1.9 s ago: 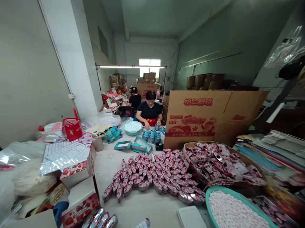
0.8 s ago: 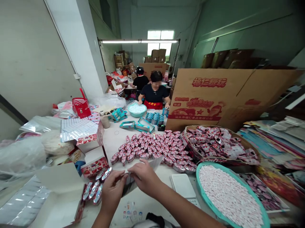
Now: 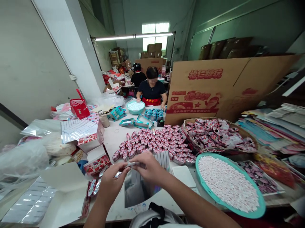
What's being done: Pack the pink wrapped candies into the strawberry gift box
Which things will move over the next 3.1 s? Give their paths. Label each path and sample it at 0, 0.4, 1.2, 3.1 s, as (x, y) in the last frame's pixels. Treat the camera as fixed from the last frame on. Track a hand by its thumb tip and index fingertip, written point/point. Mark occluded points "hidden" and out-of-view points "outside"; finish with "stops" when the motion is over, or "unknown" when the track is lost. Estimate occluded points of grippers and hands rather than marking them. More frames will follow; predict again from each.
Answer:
holographic sticker sheet: (144, 180) (142, 179) (146, 185) (180, 156)
left hand: (128, 168)/(128, 164) (133, 171)/(133, 170) (134, 174)/(135, 167) (136, 160)/(133, 164)
right hand: (133, 167)/(129, 163) (137, 167)/(134, 170) (137, 169)/(135, 172) (190, 147)/(187, 145)

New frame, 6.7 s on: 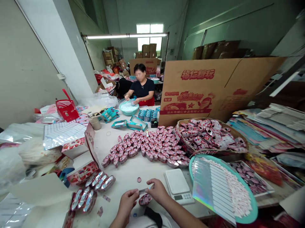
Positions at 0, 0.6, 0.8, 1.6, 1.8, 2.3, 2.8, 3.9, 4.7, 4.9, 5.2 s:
oval pink candy pack: (145, 199) (145, 199) (146, 198) (146, 200) (146, 200) (146, 202) (134, 206) hidden hidden hidden hidden
bunch of pink wrapped candies: (87, 199) (87, 199) (87, 199) (87, 199) (87, 199) (87, 199) (89, 195) (92, 196) (92, 201) (92, 201) (95, 205)
bunch of pink wrapped candies: hidden hidden hidden hidden hidden hidden hidden (103, 180) (100, 188) (99, 188) (103, 193)
left hand: (139, 189)/(138, 190) (141, 199)/(140, 198) (139, 201)/(138, 198) (145, 203)/(143, 197) (144, 200)/(144, 196) (135, 199)/(138, 199) (90, 199)/(81, 188) (95, 211)/(96, 194) (92, 209)/(92, 195) (93, 208)/(90, 192) (97, 212)/(95, 194)
right hand: (147, 190)/(146, 185) (150, 196)/(148, 191) (150, 196)/(150, 191) (150, 202)/(150, 197) (149, 199)/(150, 197) (150, 196)/(151, 199) (138, 208)/(133, 206) (107, 185)/(101, 178) (108, 188)/(100, 187) (107, 186)/(99, 184) (108, 198)/(102, 188)

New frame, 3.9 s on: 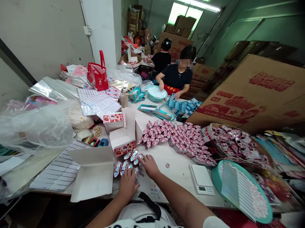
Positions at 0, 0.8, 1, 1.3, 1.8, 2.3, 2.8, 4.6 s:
bunch of pink wrapped candies: (130, 169) (131, 173) (132, 173) (134, 177) (136, 181) (134, 187) (96, 177) hidden
bunch of pink wrapped candies: (140, 159) (139, 165) (138, 165) (141, 170) (140, 172) (142, 184) (131, 172) hidden
left hand: (136, 182)/(135, 169) (134, 180)/(133, 170) (135, 180)/(131, 166) (138, 184)/(134, 169) (136, 188)/(137, 171) (133, 194)/(137, 177) (98, 183)/(97, 167) (75, 184)/(77, 183)
right hand: (144, 164)/(138, 156) (146, 167)/(139, 164) (145, 165)/(136, 161) (146, 175)/(139, 165) (145, 176)/(139, 167) (148, 189)/(141, 175) (132, 181)/(130, 168) (115, 175)/(112, 171)

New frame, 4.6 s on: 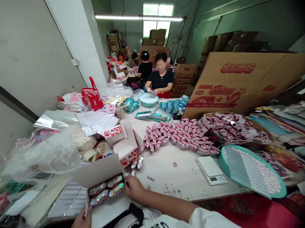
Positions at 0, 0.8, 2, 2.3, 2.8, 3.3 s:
strawberry gift box: (105, 187) (170, 176) stops
bunch of pink wrapped candies: (129, 179) (129, 179) (126, 198) (127, 188) (125, 193) (127, 192)
bunch of pink wrapped candies: (138, 163) (138, 163) (135, 169) (135, 169) (136, 171) (137, 176)
left hand: (90, 204)/(91, 204) (150, 178)/(147, 177) (123, 203)/(125, 181) (124, 203)/(126, 181) (124, 201)/(126, 182) (126, 199)/(126, 185)
right hand: (126, 186)/(122, 183) (186, 177)/(181, 170) (142, 173)/(134, 164) (139, 174)/(134, 165) (141, 173)/(135, 166) (140, 185)/(137, 172)

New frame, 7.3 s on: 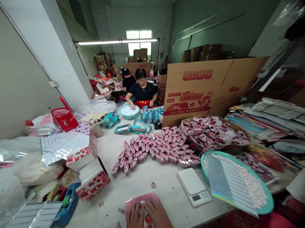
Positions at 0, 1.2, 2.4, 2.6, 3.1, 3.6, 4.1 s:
strawberry gift box: (142, 212) (144, 218) (145, 213) stops
left hand: (143, 218)/(144, 205) outside/(132, 217) outside outside outside outside outside
right hand: (152, 218)/(143, 205) outside/(156, 223) outside/(162, 205) outside/(161, 215) (167, 227)/outside outside outside/(160, 207)

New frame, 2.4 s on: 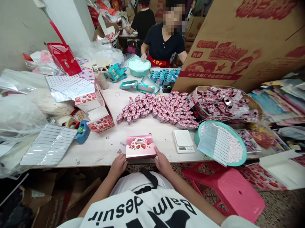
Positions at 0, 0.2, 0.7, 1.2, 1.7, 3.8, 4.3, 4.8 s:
strawberry gift box: (140, 147) (140, 147) (140, 146) (140, 147) (140, 147) (102, 159) (88, 209) (124, 222)
left hand: (127, 160)/(129, 158) (126, 160)/(129, 159) (129, 160)/(129, 158) (129, 160)/(130, 157) (129, 160)/(128, 158) (93, 172)/(96, 165) outside/(93, 219) outside
right hand: (156, 158)/(155, 145) (156, 158)/(152, 150) (155, 157)/(154, 158) (155, 159)/(152, 159) (153, 157)/(153, 146) (108, 155)/(111, 143) (86, 203)/(87, 191) (122, 213)/(124, 205)

